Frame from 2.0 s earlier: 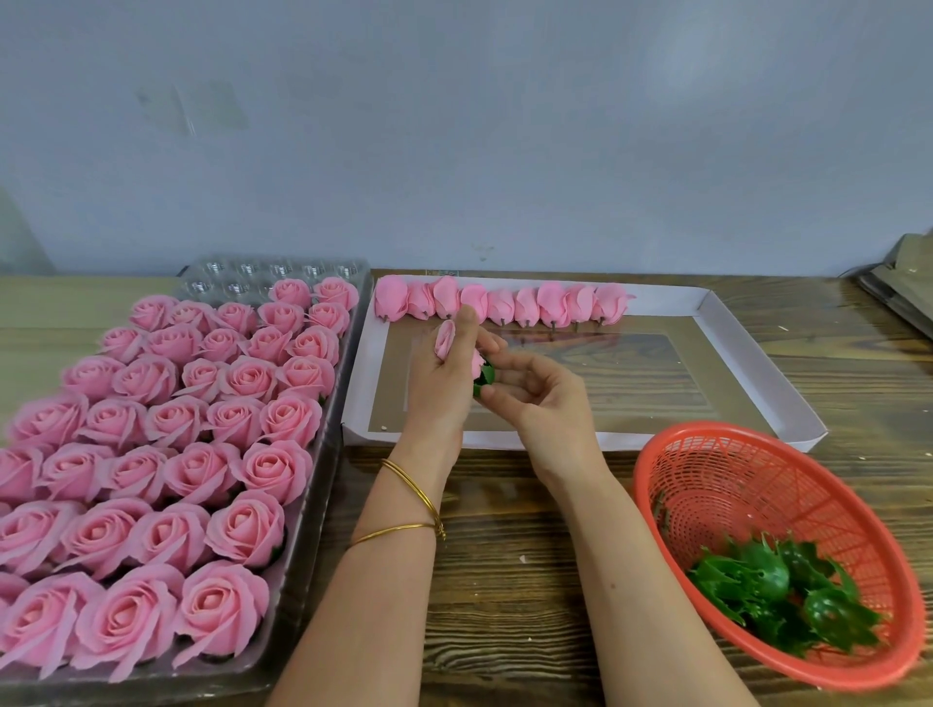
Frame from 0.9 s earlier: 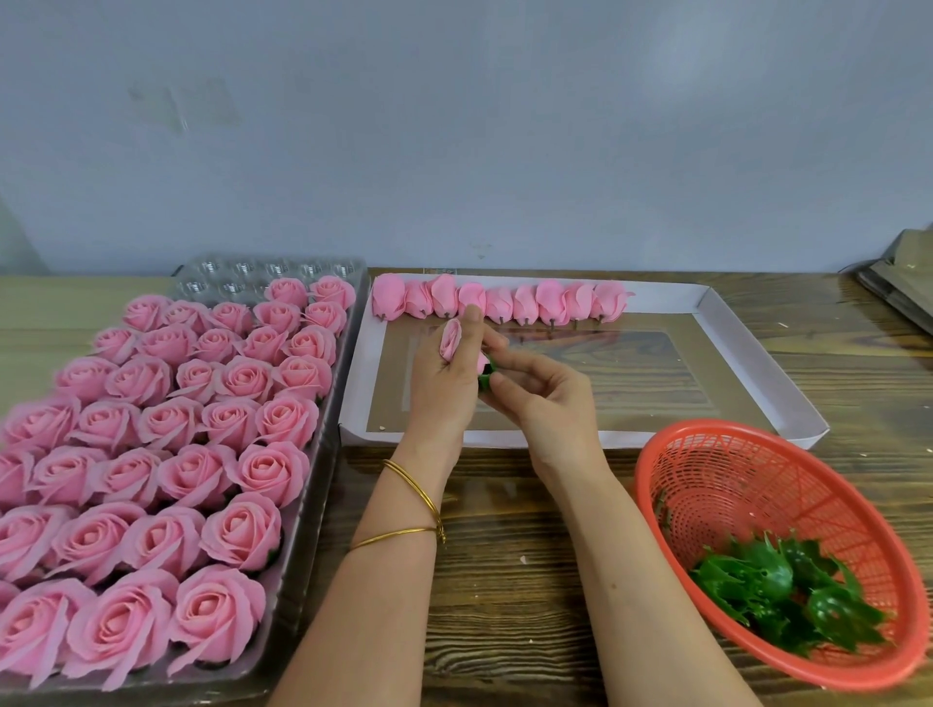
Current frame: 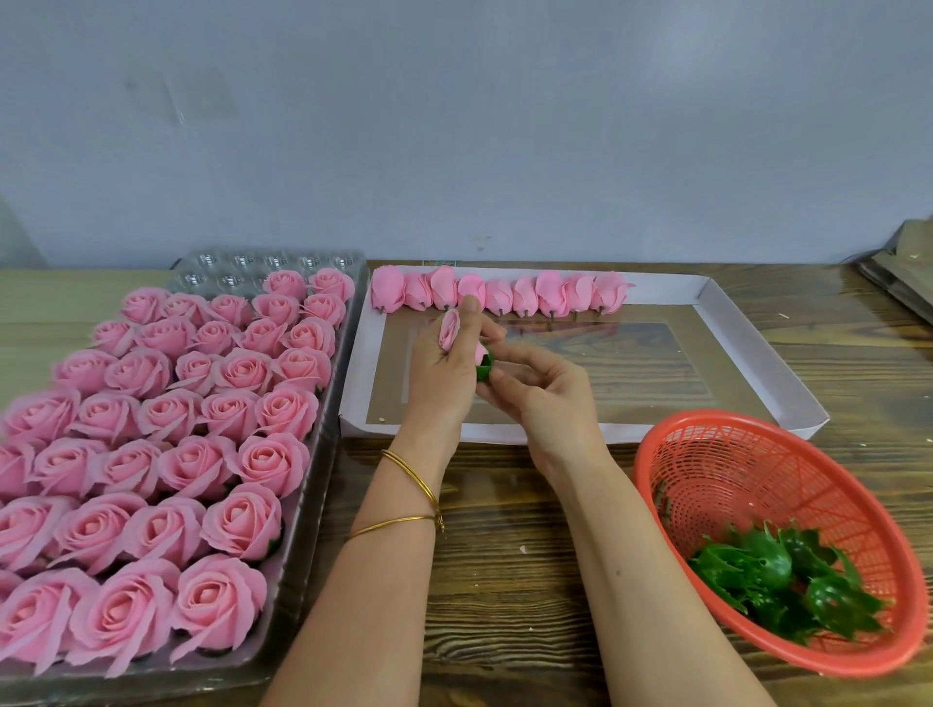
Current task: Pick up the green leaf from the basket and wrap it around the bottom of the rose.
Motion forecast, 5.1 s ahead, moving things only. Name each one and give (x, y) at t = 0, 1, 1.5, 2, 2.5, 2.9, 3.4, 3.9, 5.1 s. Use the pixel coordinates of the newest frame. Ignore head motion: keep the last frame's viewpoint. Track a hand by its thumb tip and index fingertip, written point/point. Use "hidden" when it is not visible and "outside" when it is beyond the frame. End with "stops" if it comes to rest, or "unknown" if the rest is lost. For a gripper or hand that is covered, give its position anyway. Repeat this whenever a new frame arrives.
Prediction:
left hand: (470, 290)/(501, 335) (480, 298)/(507, 339) (486, 297)/(511, 341) (483, 296)/(514, 342) (479, 295)/(506, 340) (481, 301)/(506, 344) (484, 301)/(511, 345) (479, 299)/(506, 341) (489, 295)/(526, 335)
right hand: (491, 378)/(484, 351) (486, 371)/(486, 357) (487, 375)/(487, 354) (490, 376)/(486, 359) (482, 389)/(492, 362) (477, 390)/(490, 361) (497, 379)/(494, 360) (485, 380)/(484, 364) (498, 369)/(480, 353)

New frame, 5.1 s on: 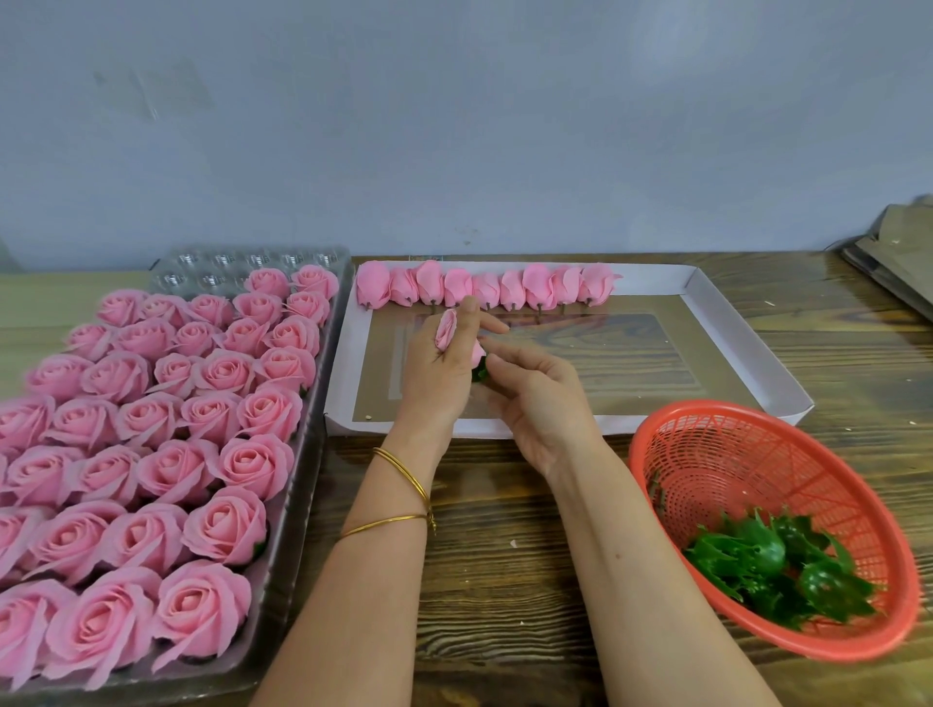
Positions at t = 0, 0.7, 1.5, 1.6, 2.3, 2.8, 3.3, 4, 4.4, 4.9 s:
pink rose head: (455, 335) (452, 336) (451, 336) (450, 337) (439, 335) (431, 335) (426, 334) (441, 332) (433, 330) (449, 333)
green plastic leaf calyx: (480, 369) (481, 359) (478, 359) (476, 358) (472, 356) (467, 356) (464, 358) (472, 359) stops
left hand: (473, 289)/(512, 328) (470, 285)/(508, 326) (456, 288)/(498, 333) (455, 287)/(496, 334) (441, 290)/(480, 330) (431, 286)/(477, 318) (423, 285)/(466, 314) (445, 286)/(487, 323) (432, 282)/(474, 313) (449, 286)/(492, 325)

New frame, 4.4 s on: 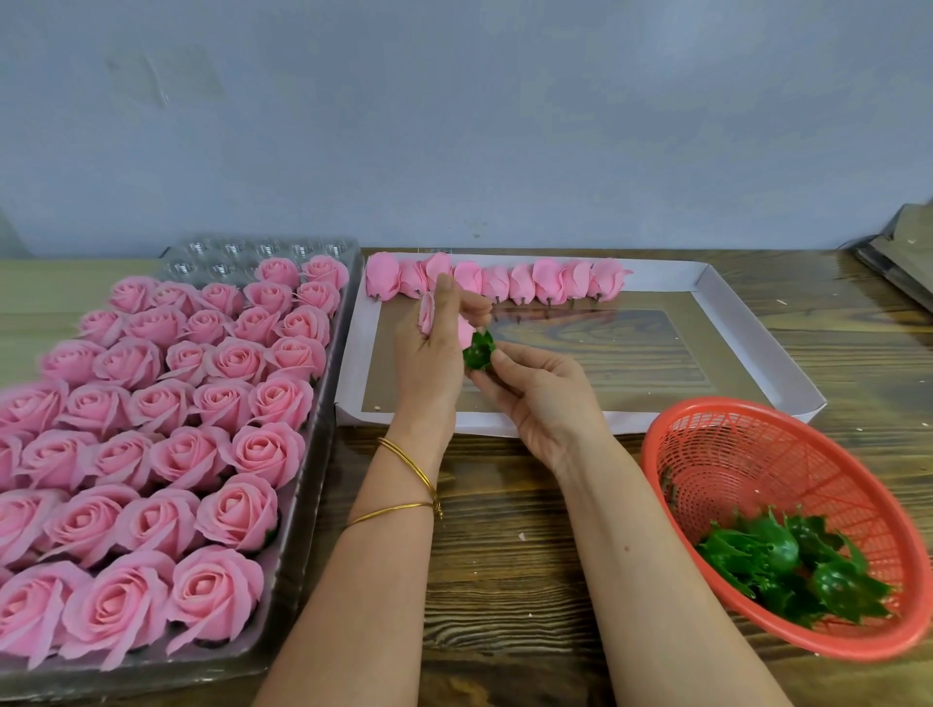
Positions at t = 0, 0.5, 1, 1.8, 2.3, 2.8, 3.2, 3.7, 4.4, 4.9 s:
left hand: (445, 274)/(486, 306) (462, 278)/(504, 318) (460, 281)/(497, 320) (468, 277)/(501, 316) (474, 285)/(509, 316) (466, 283)/(493, 329) (475, 285)/(515, 310) (470, 282)/(510, 306) (477, 288)/(510, 312) (487, 292)/(515, 320)
right hand: (487, 360)/(474, 347) (488, 358)/(478, 349) (486, 357)/(471, 347) (486, 358)/(480, 343) (477, 367)/(492, 341) (484, 355)/(463, 343) (482, 355)/(469, 335) (475, 357)/(465, 335) (472, 348)/(469, 343) (474, 357)/(466, 339)

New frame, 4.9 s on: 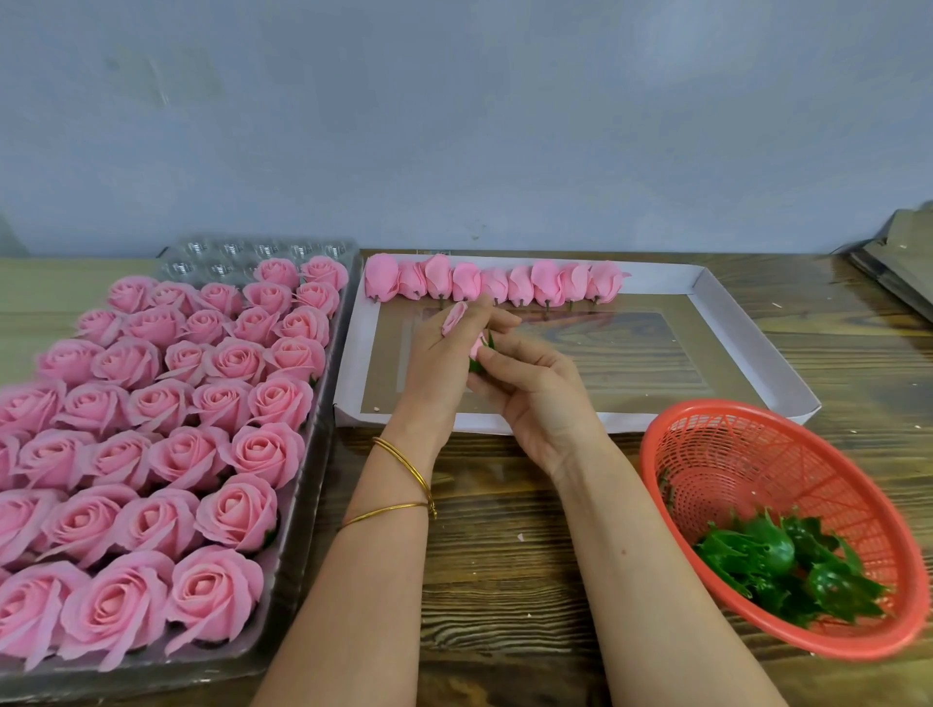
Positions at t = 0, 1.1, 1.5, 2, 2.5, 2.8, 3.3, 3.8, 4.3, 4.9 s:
pink rose head: (461, 325) (470, 328) (469, 325) (472, 330) (487, 351) (505, 351) (500, 350) (488, 343) (506, 363) (506, 347)
left hand: (487, 293)/(514, 322) (528, 344)/(519, 338) (514, 310)/(504, 335) (501, 318)/(497, 346) (509, 343)/(515, 367) (516, 339)/(518, 365) (520, 347)/(517, 371) (501, 353)/(500, 370) (515, 365)/(517, 384) (515, 349)/(520, 365)
right hand: (473, 358)/(466, 340) (469, 373)/(463, 322) (470, 368)/(453, 347) (509, 323)/(504, 313) (489, 327)/(468, 336) (475, 333)/(468, 315) (466, 342)/(471, 321) (466, 342)/(468, 378) (525, 311)/(493, 339) (478, 325)/(490, 297)

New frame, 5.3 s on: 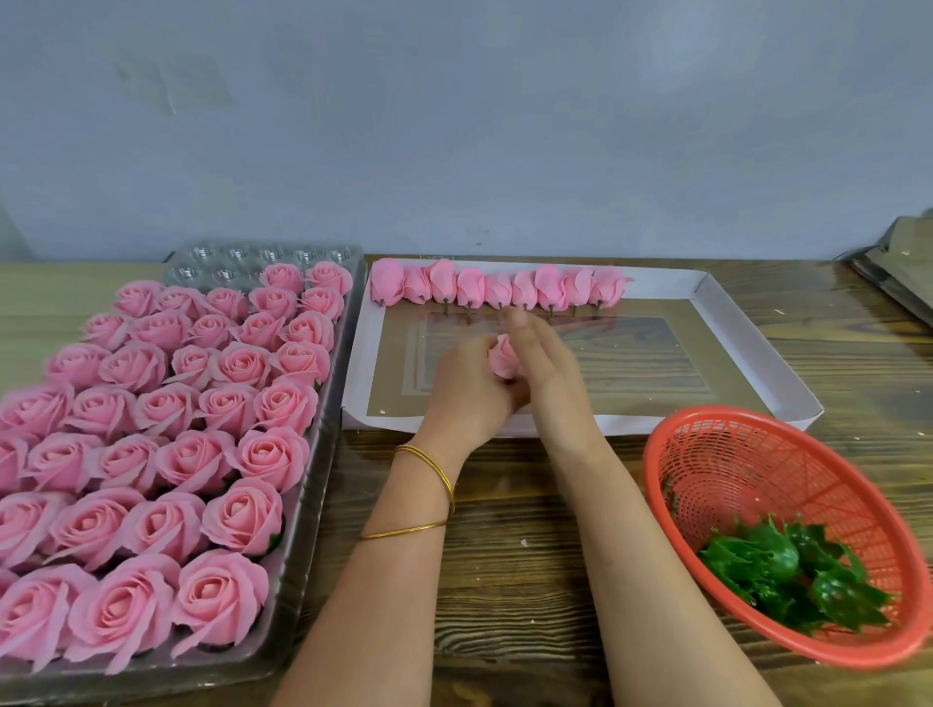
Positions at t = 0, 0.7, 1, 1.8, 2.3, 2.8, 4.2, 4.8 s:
left hand: (525, 367)/(530, 374) (534, 360)/(545, 369) (537, 366)/(542, 381) (540, 386)/(544, 365) (531, 351)/(535, 366) (534, 370)/(538, 376) (544, 383)/(545, 360) (526, 354)/(535, 369)
right hand: (508, 312)/(489, 316) (482, 341)/(469, 333) (477, 353)/(476, 327) (515, 307)/(494, 318) (488, 325)/(481, 331) (493, 331)/(488, 317) (522, 317)/(489, 309) (473, 354)/(474, 319)

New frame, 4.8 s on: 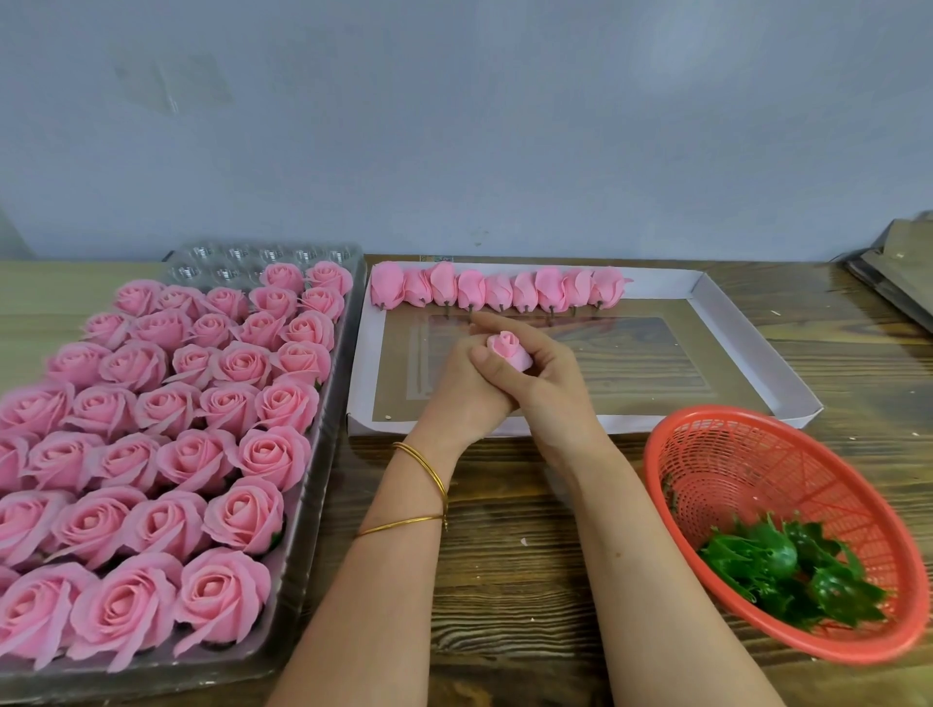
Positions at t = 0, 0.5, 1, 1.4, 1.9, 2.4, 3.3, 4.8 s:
pink rose head: (507, 351) (504, 356) (509, 349) (474, 331) (466, 324) (476, 333) (474, 332) hidden
left hand: (525, 354)/(535, 369) (522, 334)/(529, 369) (523, 341)/(532, 367) (512, 355)/(511, 344) (520, 323)/(502, 320) (534, 349)/(496, 331) (522, 319)/(488, 278) (490, 331)/(491, 353)
right hand: (473, 354)/(474, 319) (493, 329)/(475, 343) (474, 353)/(480, 323) (519, 355)/(485, 317) (475, 362)/(460, 337) (474, 375)/(467, 354) (487, 360)/(474, 340) (485, 379)/(493, 344)

